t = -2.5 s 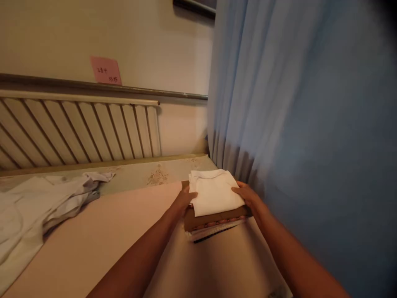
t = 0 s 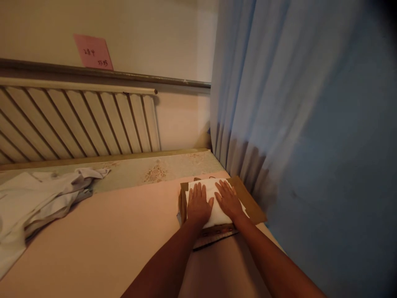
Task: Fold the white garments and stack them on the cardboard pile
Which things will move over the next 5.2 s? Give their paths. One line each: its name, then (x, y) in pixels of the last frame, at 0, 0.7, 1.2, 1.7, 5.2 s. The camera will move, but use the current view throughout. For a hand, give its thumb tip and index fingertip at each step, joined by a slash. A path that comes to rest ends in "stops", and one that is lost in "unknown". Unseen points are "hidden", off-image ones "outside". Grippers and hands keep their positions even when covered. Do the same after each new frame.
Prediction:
plain white folded garment: (213, 202) (213, 203) (216, 203) (216, 210) (210, 218)
left hand: (211, 198)/(204, 185) (211, 198)/(205, 185) (211, 200)/(204, 187) (162, 250)/(159, 228) outside
right hand: (217, 193)/(216, 184) (219, 192)/(218, 183) (220, 192)/(222, 183) (197, 213)/(201, 195) outside/(119, 295)

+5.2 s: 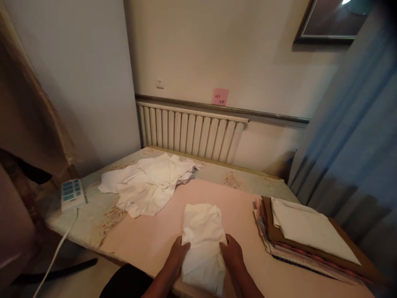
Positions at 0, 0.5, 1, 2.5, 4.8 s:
white top with front ties: (203, 244) (203, 245) (219, 262) (213, 262) hidden
left hand: (191, 243)/(190, 238) (189, 244)/(190, 238) (201, 243)/(206, 238) (181, 232)/(183, 232) (177, 231)/(181, 231)
right hand: (223, 243)/(221, 239) (219, 237)/(220, 237) (230, 286)/(231, 285) (228, 226)/(230, 228) unknown

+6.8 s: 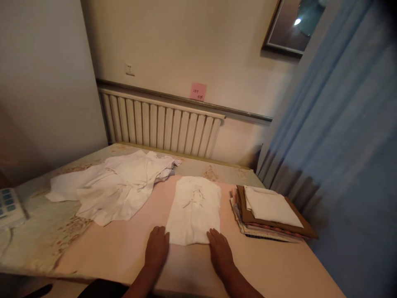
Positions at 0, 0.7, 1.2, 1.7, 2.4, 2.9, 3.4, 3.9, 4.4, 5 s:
white top with front ties: (194, 210) (197, 214) (198, 214) (196, 221) stops
left hand: (166, 232)/(166, 235) (167, 243)/(168, 240) (168, 245)/(168, 241) (156, 255)/(160, 247) (194, 253)/(195, 235) (183, 242)/(182, 227) (176, 225)/(177, 219) (174, 226)/(175, 223) stops
right hand: (216, 244)/(207, 234) (226, 246)/(219, 235) (226, 238)/(226, 233) (229, 251)/(225, 240) (206, 255)/(204, 239) (215, 252)/(216, 238) (215, 252)/(216, 237) (215, 253)/(216, 238) (216, 252)/(217, 238) (219, 226)/(220, 226)

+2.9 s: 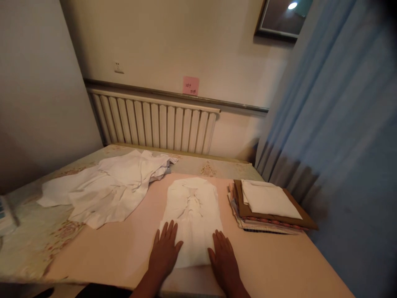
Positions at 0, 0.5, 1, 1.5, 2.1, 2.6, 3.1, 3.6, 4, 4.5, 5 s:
left hand: (179, 241)/(177, 225) (171, 224)/(173, 218) (169, 225)/(170, 222) (167, 224)/(169, 222) (166, 223)/(169, 221) (168, 221)/(171, 216) (161, 232)/(160, 224) (158, 254)/(157, 246) (157, 255)/(155, 258) unknown
right hand: (211, 249)/(213, 235) (212, 249)/(212, 234) (212, 250)/(213, 235) (212, 249)/(214, 234) (216, 223)/(217, 222) (218, 223)/(219, 228) (224, 238)/(225, 233) (226, 247)/(227, 237) stops

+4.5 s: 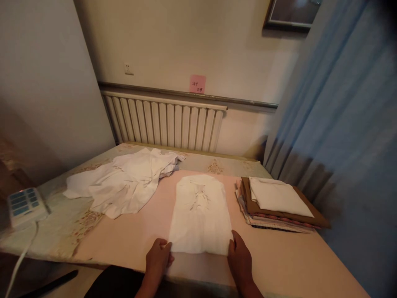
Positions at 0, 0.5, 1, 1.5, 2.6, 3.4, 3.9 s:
right hand: (233, 241)/(233, 232) (234, 241)/(234, 233) (235, 249)/(236, 239) (217, 244)/(217, 231) stops

